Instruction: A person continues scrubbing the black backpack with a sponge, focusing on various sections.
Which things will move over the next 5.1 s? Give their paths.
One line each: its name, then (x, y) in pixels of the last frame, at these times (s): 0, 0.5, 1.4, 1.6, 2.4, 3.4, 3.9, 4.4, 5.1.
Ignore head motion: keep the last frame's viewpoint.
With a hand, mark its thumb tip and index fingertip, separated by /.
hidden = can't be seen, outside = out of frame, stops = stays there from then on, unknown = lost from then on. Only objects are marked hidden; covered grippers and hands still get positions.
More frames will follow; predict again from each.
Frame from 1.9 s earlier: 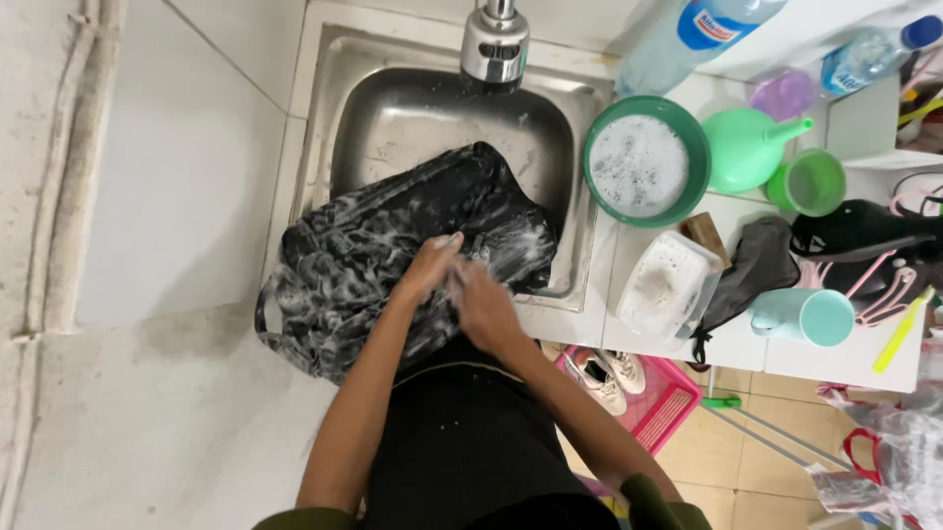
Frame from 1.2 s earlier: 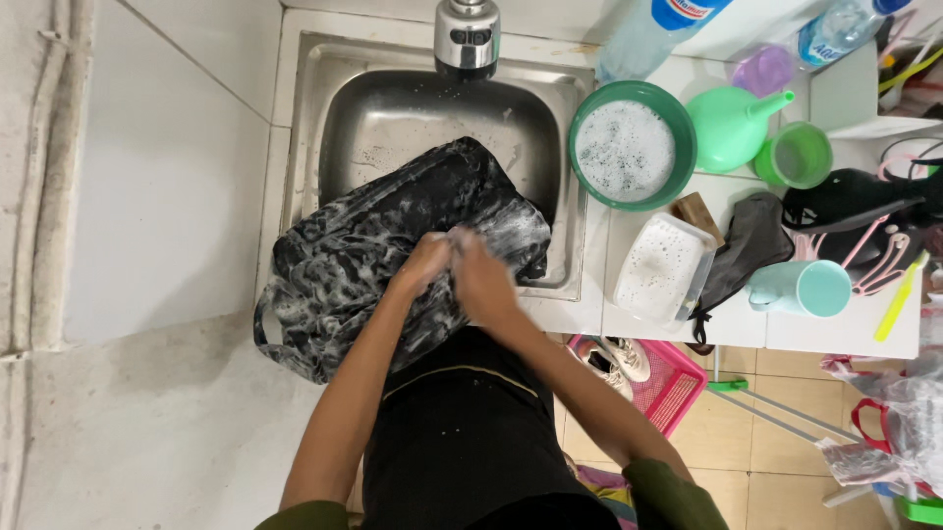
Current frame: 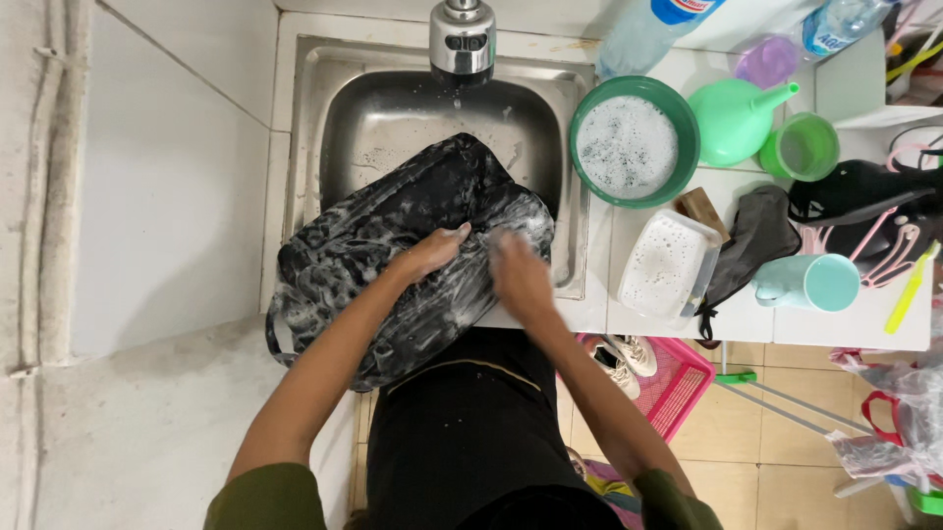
black backpack: (405, 261) (405, 263) (404, 259) (408, 256) (404, 253) (397, 264) (387, 267) (385, 269) (383, 258)
dark soapy sponge: hidden (508, 211) (440, 331) (498, 274) hidden (479, 227) (508, 183) (499, 162) (509, 247)
left hand: (469, 223)/(465, 234) (462, 241)/(468, 244) (459, 235)/(463, 251) (466, 222)/(460, 236) (460, 226)/(459, 230) (462, 193)/(475, 189) (426, 199)/(434, 195) (425, 186)/(430, 185) (409, 368)/(386, 318)
right hand: (490, 253)/(492, 237) (496, 220)/(498, 204) (430, 342)/(428, 321) (484, 280)/(490, 267) (458, 282)/(448, 268) (464, 226)/(478, 203) (502, 186)/(518, 175) (485, 171)/(499, 147) (485, 247)/(496, 231)

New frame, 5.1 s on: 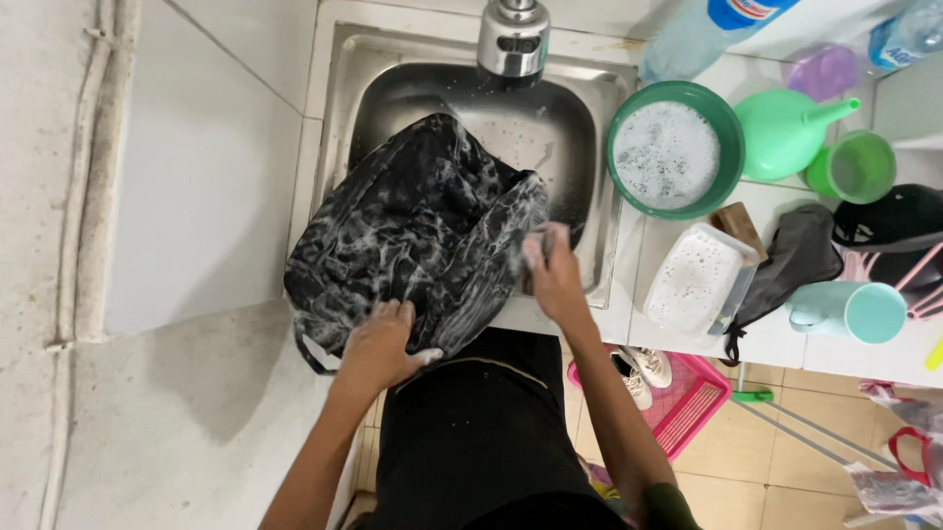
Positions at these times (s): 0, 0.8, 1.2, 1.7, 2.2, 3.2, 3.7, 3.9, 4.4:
black backpack: (413, 243) (419, 224) (423, 222) (424, 225) (421, 228) (418, 219) stops
dark soapy sponge: (542, 243) (522, 224) (523, 225) (523, 224) (524, 227) (397, 269) (421, 252) stops
left hand: (429, 355)/(410, 304) (438, 234)/(437, 233) (437, 235)/(441, 238) (440, 238)/(443, 240) (387, 315)/(383, 288) (384, 256)/(391, 254) stops
right hand: (519, 240)/(529, 225) (507, 222)/(525, 208) (510, 226)/(528, 212) (509, 226)/(530, 215) (515, 227)/(536, 214) (387, 283)/(396, 256) (410, 267)/(421, 243) stops

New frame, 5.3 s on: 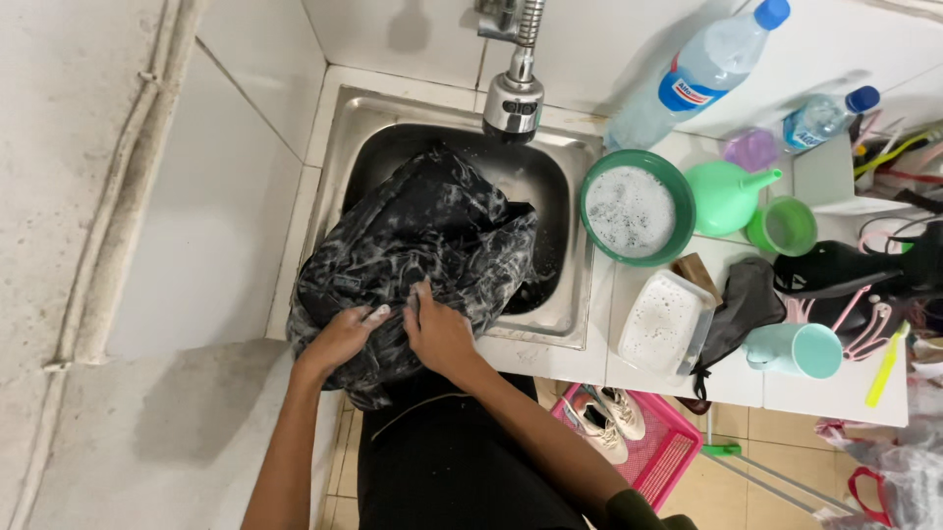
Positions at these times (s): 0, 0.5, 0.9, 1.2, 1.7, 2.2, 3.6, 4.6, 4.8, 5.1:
black backpack: (413, 268) (414, 262) (414, 266) (409, 266) (395, 285) (389, 293) (476, 271) (461, 291) (542, 263) (479, 249)
dark soapy sponge: (415, 305) (402, 308) (382, 317) (434, 295) (505, 265) (535, 252) (611, 278) (567, 381) (508, 386) (471, 357)
left hand: (388, 307)/(380, 314) (372, 300)/(376, 301) (364, 299)/(369, 306) (368, 306)/(373, 310) (353, 353)/(360, 354) (500, 292)/(488, 255) (542, 254)/(566, 221) (510, 248)/(519, 253) (517, 266)/(541, 266) (379, 316)/(401, 317)
right hand: (406, 310)/(414, 288) (388, 321)/(403, 295) (375, 330)/(384, 305) (434, 311)/(432, 284) (499, 275)/(502, 258) (529, 253)/(544, 233) (618, 278)/(638, 257) (530, 355)/(569, 354) (497, 386)/(498, 378) (468, 369)/(485, 365)

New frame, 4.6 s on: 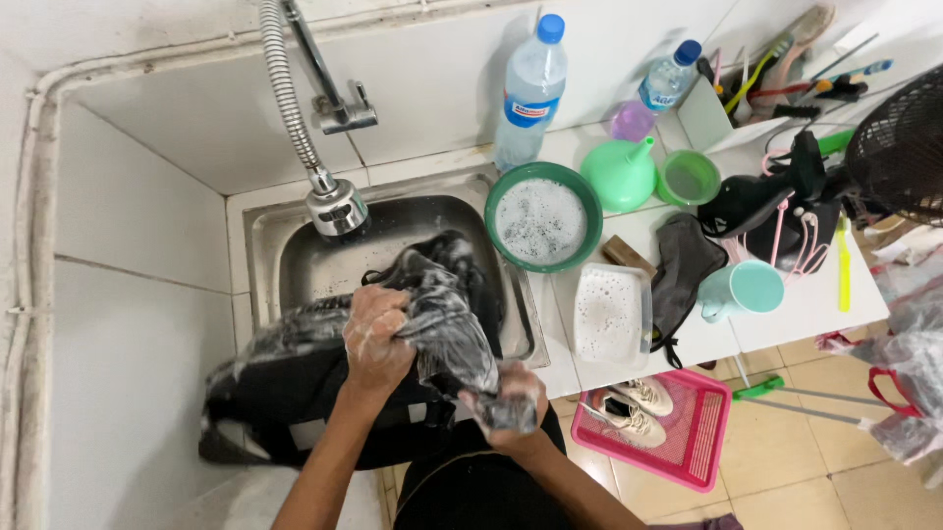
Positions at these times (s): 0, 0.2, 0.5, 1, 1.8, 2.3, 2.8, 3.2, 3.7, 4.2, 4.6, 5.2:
black backpack: (368, 368) (441, 309) (406, 306) (408, 304) (403, 310) (398, 305) (407, 303) (403, 308) (400, 301) (410, 303) stops
dark soapy sponge: (505, 411) (460, 433) (436, 409) (468, 385) (484, 308) (475, 309) (591, 295) (608, 313) (393, 362) (384, 393) (465, 332) (486, 325)
left hand: (400, 310)/(406, 314) (409, 326)/(424, 320) (330, 407)/(350, 400) (409, 431)/(396, 387) (383, 349)/(388, 352) (379, 352)/(378, 342) (368, 351)/(371, 345) (370, 378)/(374, 371) (363, 389)/(369, 377) (377, 386)/(383, 384) (386, 379)/(386, 377) (387, 379)/(392, 382)
right hand: (465, 398)/(496, 385) (447, 439)/(451, 427) (439, 421)/(451, 413) (467, 392)/(452, 377) (487, 328)/(489, 313) (479, 326)/(483, 309) (555, 299)/(592, 283) (603, 329)/(623, 298) (390, 374)/(388, 346) (383, 401)/(379, 384) (461, 347)/(457, 329) (474, 342)/(467, 326)

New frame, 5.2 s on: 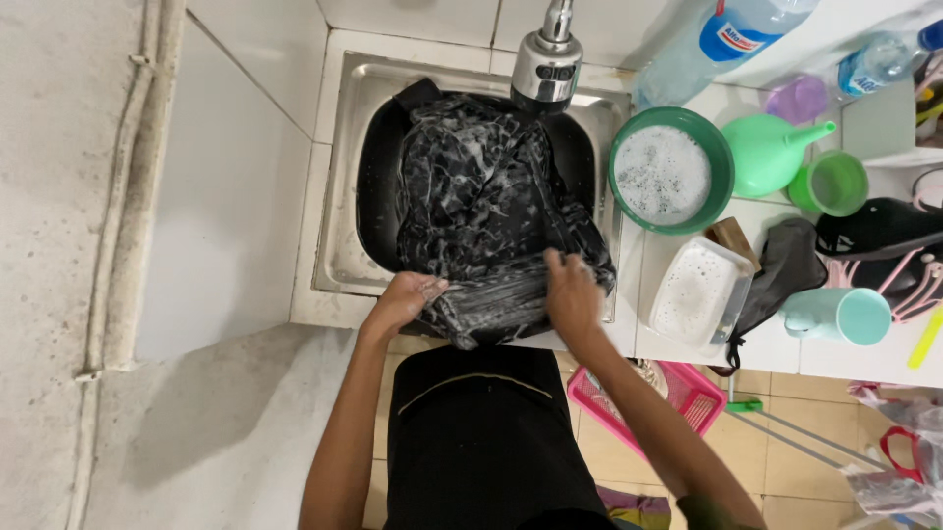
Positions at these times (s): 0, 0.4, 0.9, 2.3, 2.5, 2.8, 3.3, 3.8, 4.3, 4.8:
dark soapy sponge: (566, 264) (477, 282) (534, 274) (460, 291) (481, 291) (502, 276) (546, 254) (584, 258) (618, 238) (580, 277)
left hand: (445, 283)/(447, 287) (456, 284)/(452, 283) (458, 283)/(451, 284) (461, 331)/(429, 297) (457, 331)/(435, 318) (459, 328)/(441, 327) (448, 327)/(443, 331) (448, 335)/(438, 348) (508, 312)/(495, 277) (505, 347)/(491, 352)
right hand: (547, 276)/(544, 258) (473, 294)/(471, 276) (522, 290)/(521, 272) (452, 298)/(448, 270) (488, 299)/(475, 277) (486, 285)/(486, 259) (541, 267)/(540, 244) (578, 269)/(567, 251) (606, 251)/(597, 225) (570, 281)/(560, 268)

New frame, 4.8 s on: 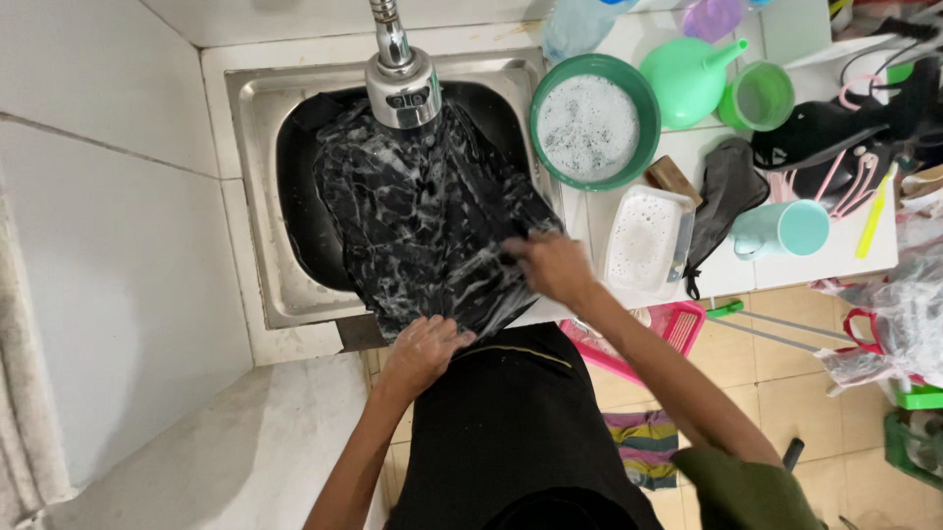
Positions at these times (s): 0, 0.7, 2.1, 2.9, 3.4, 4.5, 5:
black backpack: (430, 224) (427, 230) (431, 236) (429, 244) (425, 233) (440, 241) (451, 245)
dark soapy sponge: (528, 253) (435, 330) (498, 277) (537, 268) (536, 246) (596, 253) (606, 251)
left hand: (469, 341)/(456, 348) (425, 361)/(420, 370) (419, 368)/(418, 385) (471, 307)/(472, 296) (493, 265)/(490, 248) (511, 267)/(517, 249) (519, 237)/(513, 242)
right hand: (518, 260)/(506, 248) (431, 360)/(423, 334) (482, 301)/(486, 277) (533, 296)/(532, 276) (521, 248)/(536, 231) (568, 258)/(594, 239) (594, 248)/(610, 235)

